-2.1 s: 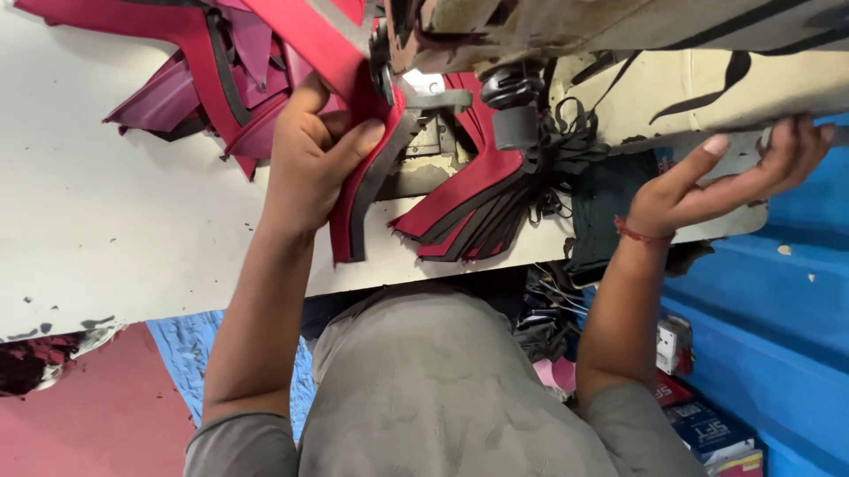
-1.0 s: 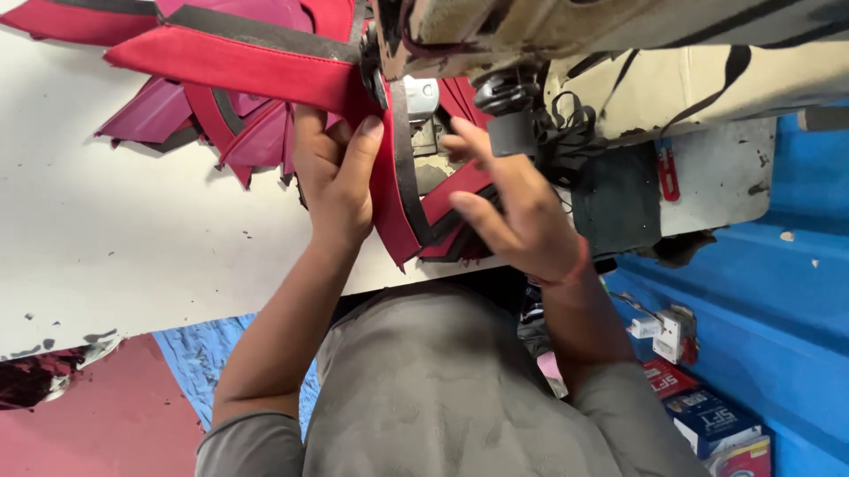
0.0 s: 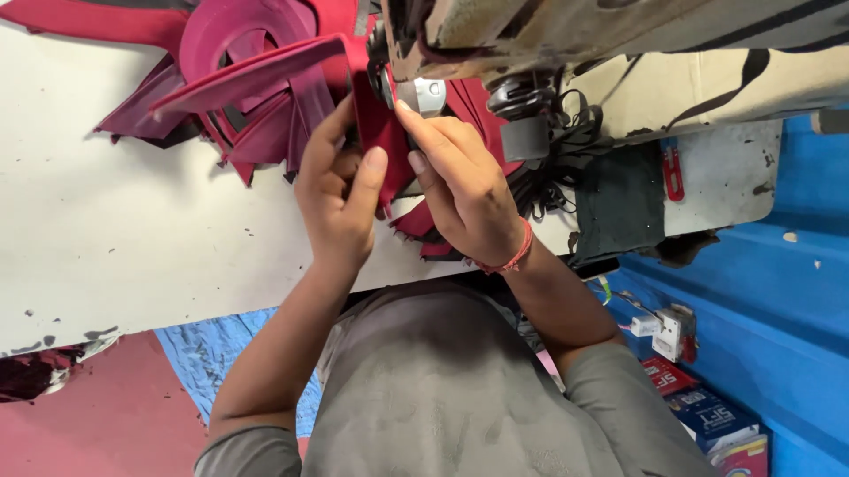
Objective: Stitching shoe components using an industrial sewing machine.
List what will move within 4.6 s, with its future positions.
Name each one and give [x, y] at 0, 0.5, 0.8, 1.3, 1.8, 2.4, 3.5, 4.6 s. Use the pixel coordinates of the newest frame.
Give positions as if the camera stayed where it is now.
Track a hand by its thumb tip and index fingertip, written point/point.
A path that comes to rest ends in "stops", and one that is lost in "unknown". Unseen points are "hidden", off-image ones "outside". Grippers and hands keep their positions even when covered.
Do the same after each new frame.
red V-shaped shoe piece with grey trim: [356, 64] [349, 38] [356, 47] stops
heap of red and pink shoe pieces: [212, 99] [212, 99] [225, 76] [218, 63] [179, 58] [165, 58] [157, 74] [157, 74]
left hand: [374, 154]/[347, 98] [350, 62]/[341, 0] [355, 155]/[336, 86] [252, 138]/[281, 93] [283, 111]/[285, 25] [296, 95]/[262, 28] [318, 94]/[337, 52] [400, 206]/[392, 188]
right hand: [418, 159]/[404, 107] [406, 191]/[399, 140] [442, 210]/[441, 183] [440, 218]/[431, 200] stops

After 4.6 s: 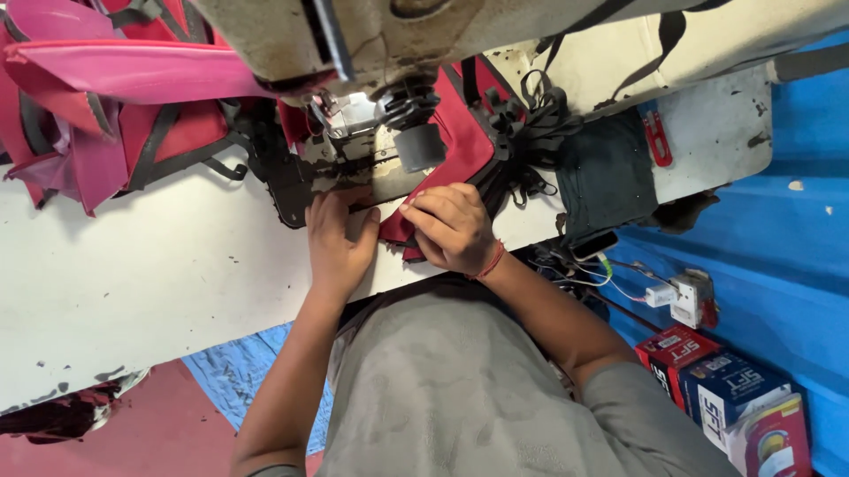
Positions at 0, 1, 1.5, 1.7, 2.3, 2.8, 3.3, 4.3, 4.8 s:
red V-shaped shoe piece with grey trim: [470, 150] [470, 150] [470, 150] [440, 181] [404, 205] [351, 254] [335, 257] [318, 252] [306, 220]
left hand: [375, 213]/[364, 196] [377, 212]/[366, 196] [379, 213]/[367, 203] [379, 213]/[370, 202] [380, 226]/[369, 203] [346, 215]/[325, 179] [337, 181]/[293, 119] [325, 163]/[269, 98] [344, 213]/[309, 140]
right hand: [417, 222]/[404, 205] [408, 218]/[397, 194] [427, 129]/[448, 94] [443, 125]/[449, 101] [425, 231]/[435, 222] [394, 242]/[393, 195] [382, 189]/[365, 136] [366, 184]/[340, 122] [366, 188]/[342, 121]

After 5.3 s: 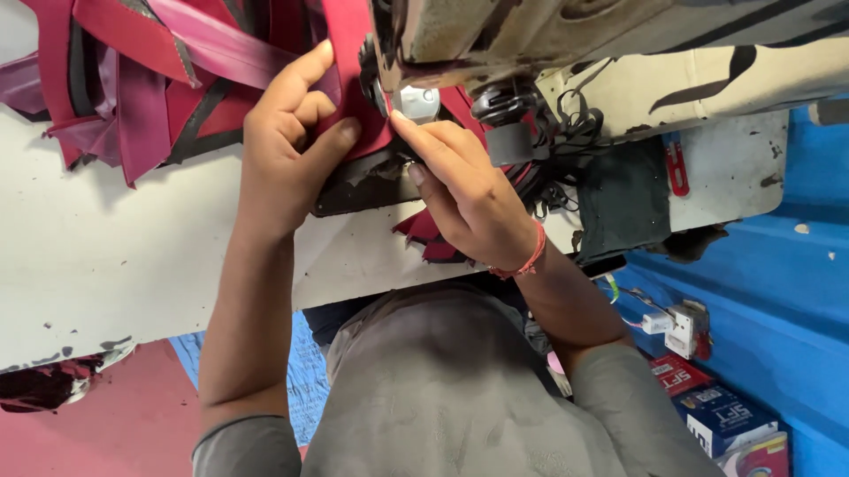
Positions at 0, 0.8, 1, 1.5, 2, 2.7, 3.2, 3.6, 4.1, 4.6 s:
red V-shaped shoe piece with grey trim: [371, 133] [363, 116] [357, 102] [364, 107] [352, 91] [352, 99] [355, 101] [352, 96] [350, 104] [346, 59]
sewing machine handwheel: [832, 114] [832, 114] [832, 114] [832, 114] [806, 115] [805, 122] [832, 119] [822, 117] stops
left hand: [351, 128]/[329, 46] [350, 105]/[323, 34] [342, 113]/[329, 55] [360, 133]/[361, 107] [353, 117]/[329, 132] [351, 125]/[356, 109] [352, 120]/[354, 106] [364, 130]/[365, 104] [359, 146]/[351, 116] [395, 217]/[365, 171]
right hand: [416, 172]/[396, 114] [443, 196]/[453, 162] [437, 196]/[442, 166] [437, 200]/[433, 177] [714, 138]/[771, 114] [748, 138]/[813, 112] [786, 120]/outside [709, 147]/[774, 120] [403, 174]/[395, 113] [414, 165]/[400, 117]

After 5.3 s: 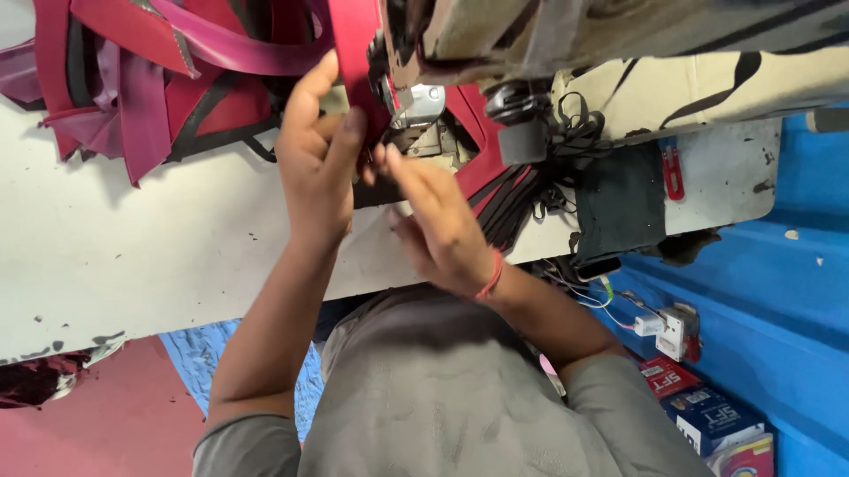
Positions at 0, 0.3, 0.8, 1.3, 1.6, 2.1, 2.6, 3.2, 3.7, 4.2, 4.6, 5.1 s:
red V-shaped shoe piece with grey trim: [353, 33] [320, 64] stops
red V-shaped shoe piece with grey trim: [487, 162] [463, 182] [454, 163] [416, 242] [406, 237] [392, 202] [373, 129] [368, 104] [356, 88] [360, 90] [364, 100] [361, 72]
sewing machine handwheel: [830, 121] [830, 121] [830, 121] [830, 121] [830, 121] [830, 121] [830, 121] [830, 121] [804, 132] [802, 127] [817, 124] [817, 124]
left hand: [357, 111]/[336, 56] [397, 192]/[399, 179] [415, 222]/[403, 168] [380, 172]/[347, 103] [367, 145]/[333, 82] [385, 225]/[365, 147] [353, 128]/[343, 47] [368, 132]/[345, 84] [363, 120]/[354, 74] [356, 113]/[357, 63] [373, 131]/[346, 94] [388, 186]/[354, 135]
right hand: [392, 210]/[391, 152] [464, 123]/[472, 96] [452, 211]/[463, 200] [419, 167]/[412, 120] [409, 175]/[400, 111] [407, 196]/[404, 115] [421, 167]/[402, 113] [441, 152]/[413, 105] [755, 135]/[812, 113] [765, 118]/[803, 98] [413, 183]/[418, 122] [413, 165]/[403, 113]

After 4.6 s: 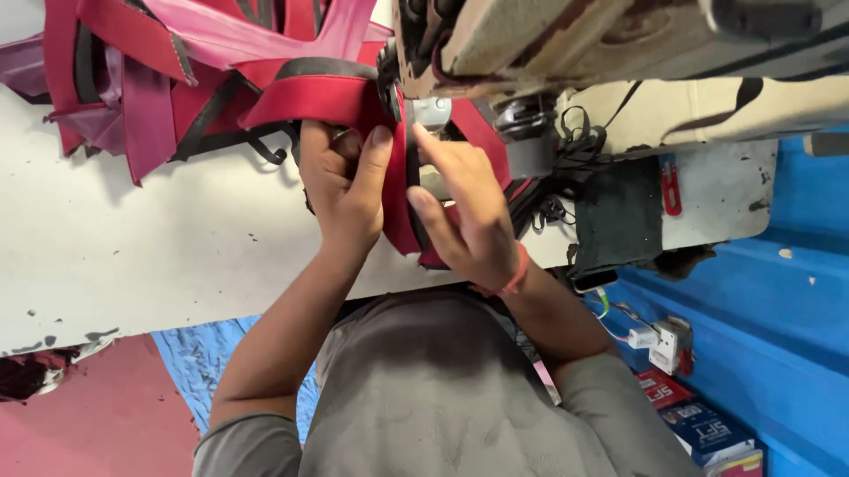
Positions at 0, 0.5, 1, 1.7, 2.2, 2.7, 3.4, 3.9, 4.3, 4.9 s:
red V-shaped shoe piece with grey trim: [374, 103] [372, 76] [372, 34] [315, 68] stops
left hand: [382, 135]/[356, 98] [394, 190]/[363, 138] [384, 153]/[356, 94] [390, 268]/[393, 252] [298, 252]/[292, 238] [259, 235]/[255, 229] [261, 234]/[262, 228] [284, 241]/[283, 235] [358, 430]/[379, 395] outside
right hand: [420, 188]/[428, 128] [422, 169]/[414, 118] [491, 400]/[452, 366] outside outside outside outside outside outside outside

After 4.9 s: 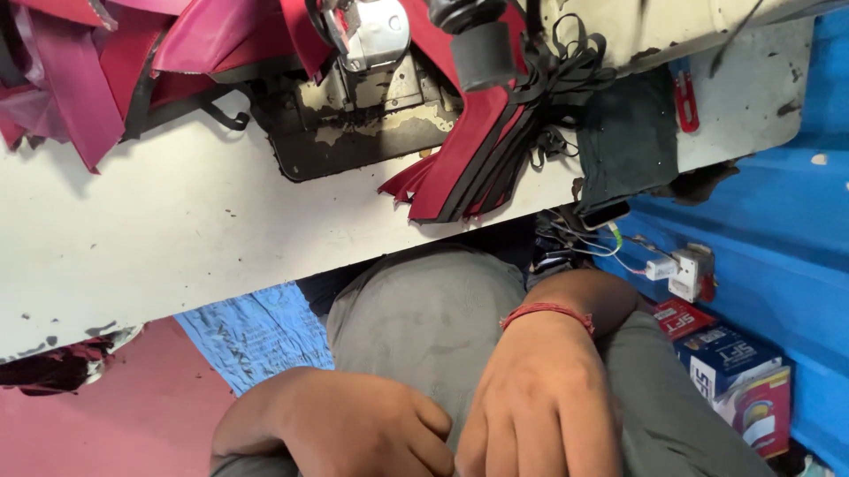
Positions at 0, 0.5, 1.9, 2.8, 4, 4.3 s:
red V-shaped shoe piece with grey trim: [486, 109] [486, 109] [486, 109] [486, 109] [464, 129] [384, 193]
left hand: outside/[357, 466] [360, 235]/[359, 217] [308, 215]/[302, 207] [395, 210]/[398, 194] [444, 202]/[446, 181] [374, 187]/[367, 142]
right hand: [610, 472]/outside [627, 473]/outside [619, 465]/[603, 457] outside/[562, 440] [477, 135]/[495, 72] [410, 203]/[409, 160]

